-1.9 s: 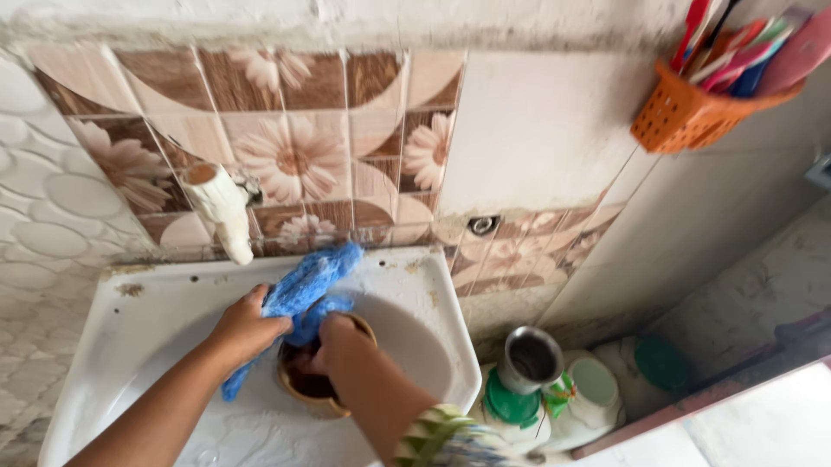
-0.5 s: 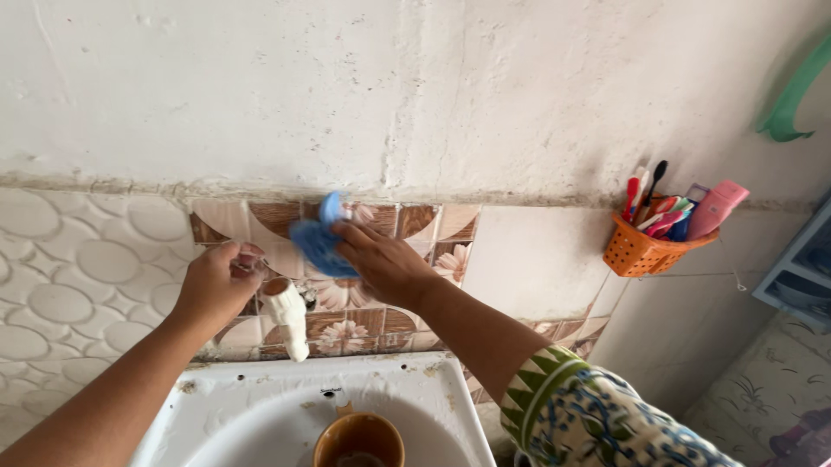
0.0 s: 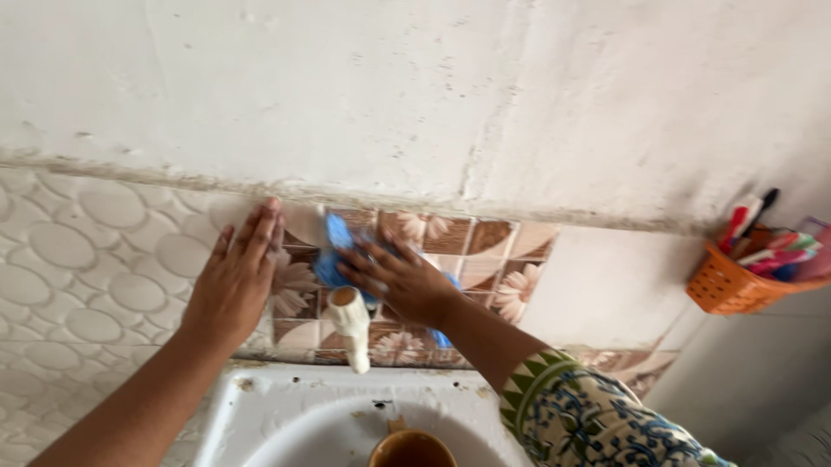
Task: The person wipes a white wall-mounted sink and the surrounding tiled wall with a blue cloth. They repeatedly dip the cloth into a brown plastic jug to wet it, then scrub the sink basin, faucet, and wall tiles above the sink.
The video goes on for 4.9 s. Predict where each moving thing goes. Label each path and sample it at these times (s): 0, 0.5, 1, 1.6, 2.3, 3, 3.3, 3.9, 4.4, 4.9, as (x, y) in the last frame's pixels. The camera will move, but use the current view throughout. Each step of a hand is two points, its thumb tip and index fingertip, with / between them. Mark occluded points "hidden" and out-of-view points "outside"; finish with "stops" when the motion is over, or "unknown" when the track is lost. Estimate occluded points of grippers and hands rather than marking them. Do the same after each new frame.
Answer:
blue mesh cloth: (343, 263) (301, 273) (308, 277) (406, 245) (464, 255) (494, 255) (470, 254) (446, 254) (478, 265) (544, 267)
left hand: (267, 262)/(276, 214) (239, 305)/(248, 251) (234, 306)/(236, 249) (380, 317)/(361, 286) (378, 263)/(398, 221) (412, 272)/(441, 230) (400, 267)/(439, 237) (409, 272)/(426, 234) (402, 277)/(430, 239) (391, 276)/(431, 241)
right hand: (386, 320)/(344, 270) (326, 303)/(288, 267) (347, 274)/(294, 252) (402, 293)/(408, 229) (447, 276)/(482, 218) (497, 257)/(491, 219) (456, 259)/(486, 225) (443, 269)/(457, 232) (483, 280)/(496, 238) (527, 271)/(564, 247)

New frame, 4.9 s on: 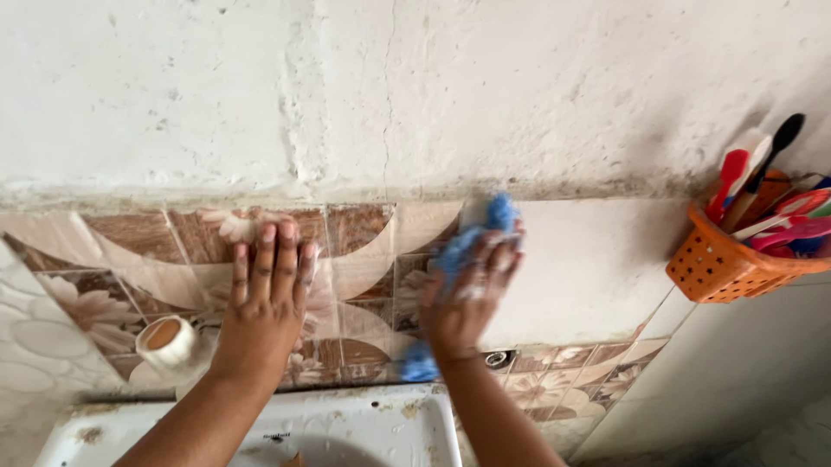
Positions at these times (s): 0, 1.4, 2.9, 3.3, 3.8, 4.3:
blue mesh cloth: (457, 266) (374, 309) (449, 272) (457, 253) (511, 232) (556, 261)
left hand: (261, 292)/(308, 242) (368, 350)/(342, 280) (351, 318)/(361, 248) (358, 304)/(362, 239) (371, 322)/(352, 234) (351, 288)/(379, 221)
right hand: (439, 270)/(478, 238) (396, 260)/(417, 260) (431, 277)/(476, 244) (442, 268)/(455, 238) (506, 256)/(512, 231) (553, 255)/(567, 230)

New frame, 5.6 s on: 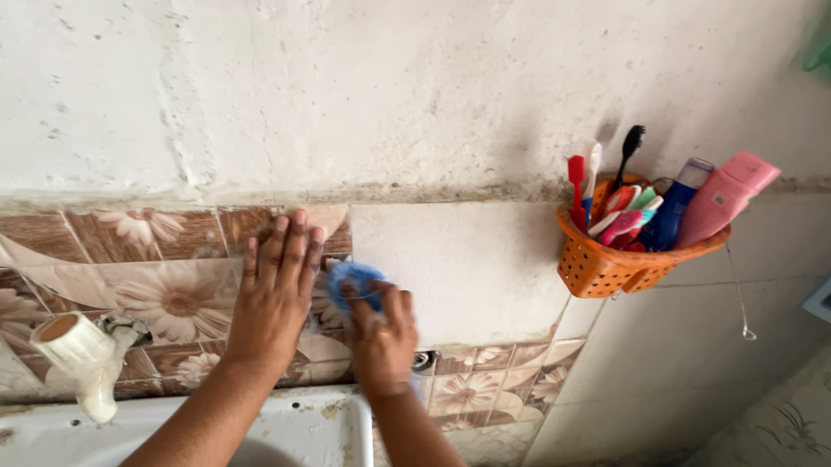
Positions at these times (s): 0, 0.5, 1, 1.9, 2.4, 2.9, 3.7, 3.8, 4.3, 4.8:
blue mesh cloth: (356, 288) (348, 271) (396, 261) (461, 287) (402, 303) (401, 289) (461, 264) (424, 260) (469, 259) (473, 282)
left hand: (271, 283)/(314, 225) (270, 285)/(313, 226) (278, 285)/(315, 227) (293, 289)/(346, 246) (328, 283)/(379, 237) (349, 318)/(379, 245) (335, 294)/(362, 232) (331, 292)/(354, 235) (294, 300)/(304, 228) (290, 296)/(335, 234)
right hand: (361, 299)/(352, 287) (359, 284)/(349, 254) (398, 268)/(388, 236) (474, 274)/(470, 263) (405, 303)/(415, 294) (414, 288)/(414, 273) (455, 264)/(459, 244) (413, 274)/(411, 249) (451, 264)/(465, 234) (465, 279)/(472, 243)

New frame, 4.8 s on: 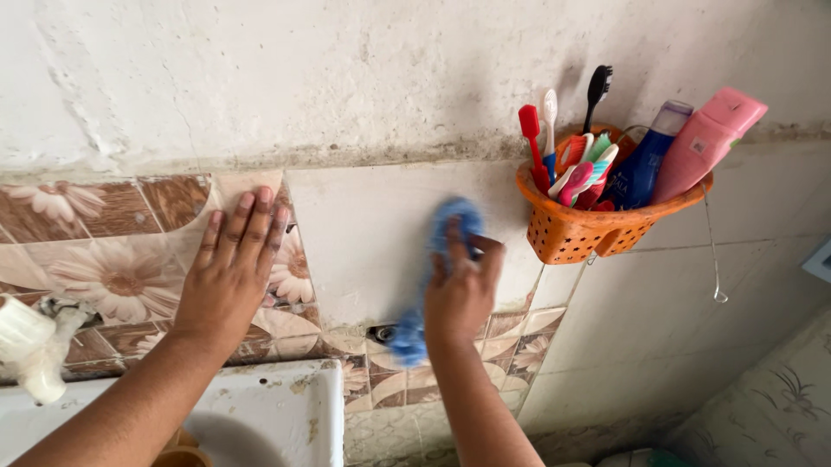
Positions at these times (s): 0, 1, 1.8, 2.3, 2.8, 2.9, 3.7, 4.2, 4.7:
blue mesh cloth: (443, 253) (387, 301) (384, 281) (386, 252) (402, 223) (394, 267) (393, 296) (368, 302) (385, 317)
left hand: (248, 274)/(288, 207) (293, 268)/(322, 218) (317, 272)/(347, 225) (330, 278)/(361, 228) (334, 279)/(364, 231) (329, 279)/(365, 232) (343, 269)/(377, 222) (267, 293)/(275, 230) (247, 298)/(247, 244)
right hand: (435, 250)/(439, 212) (413, 257)/(461, 242) (409, 248)/(456, 229) (413, 234)/(453, 213) (407, 228)/(458, 207) (428, 243)/(476, 224) (416, 261)/(459, 243) (360, 309)/(314, 280) (332, 323)/(288, 313)

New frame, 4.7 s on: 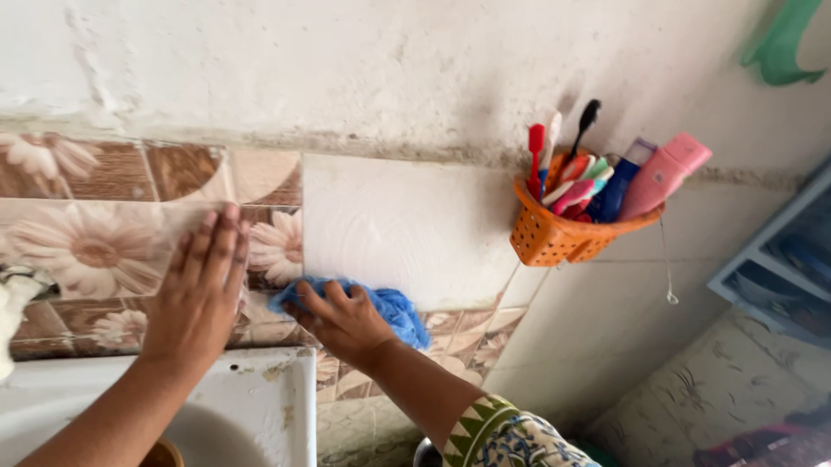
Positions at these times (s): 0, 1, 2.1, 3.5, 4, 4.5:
blue mesh cloth: (370, 305) (229, 273) (205, 242) (166, 291) (199, 359) (252, 333)
left hand: (232, 276)/(241, 220) (158, 276)/(165, 212) (83, 284)/(104, 250) (72, 253)/(67, 272) (72, 248)/(78, 260) (69, 238)/(73, 263)
right hand: (316, 308)/(274, 295) (250, 291)/(200, 287) (206, 270)/(168, 220) (167, 265)/(99, 240) (132, 327)/(119, 307) (209, 315)/(155, 302)

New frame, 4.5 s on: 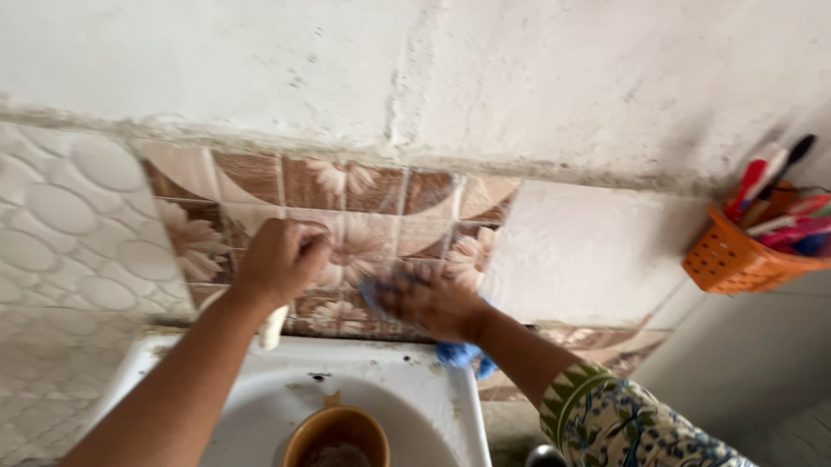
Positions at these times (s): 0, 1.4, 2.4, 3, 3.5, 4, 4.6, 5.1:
blue mesh cloth: (435, 331) (368, 270) (350, 269) (148, 191) (253, 204) (213, 223) (167, 250) (166, 235)
left hand: (329, 242)/(324, 262) (335, 253)/(330, 258) (288, 146)/(333, 160) (155, 185)/(131, 150) (253, 226)/(257, 187) (230, 208)/(262, 180) (226, 212)/(256, 184) (213, 226)/(247, 166)
right hand: (398, 312)/(361, 297) (347, 276)/(328, 254) (345, 181)/(361, 136) (245, 281)/(253, 255) (294, 206)/(282, 175) (294, 207)/(264, 155) (289, 212)/(266, 158) (289, 202)/(257, 148)

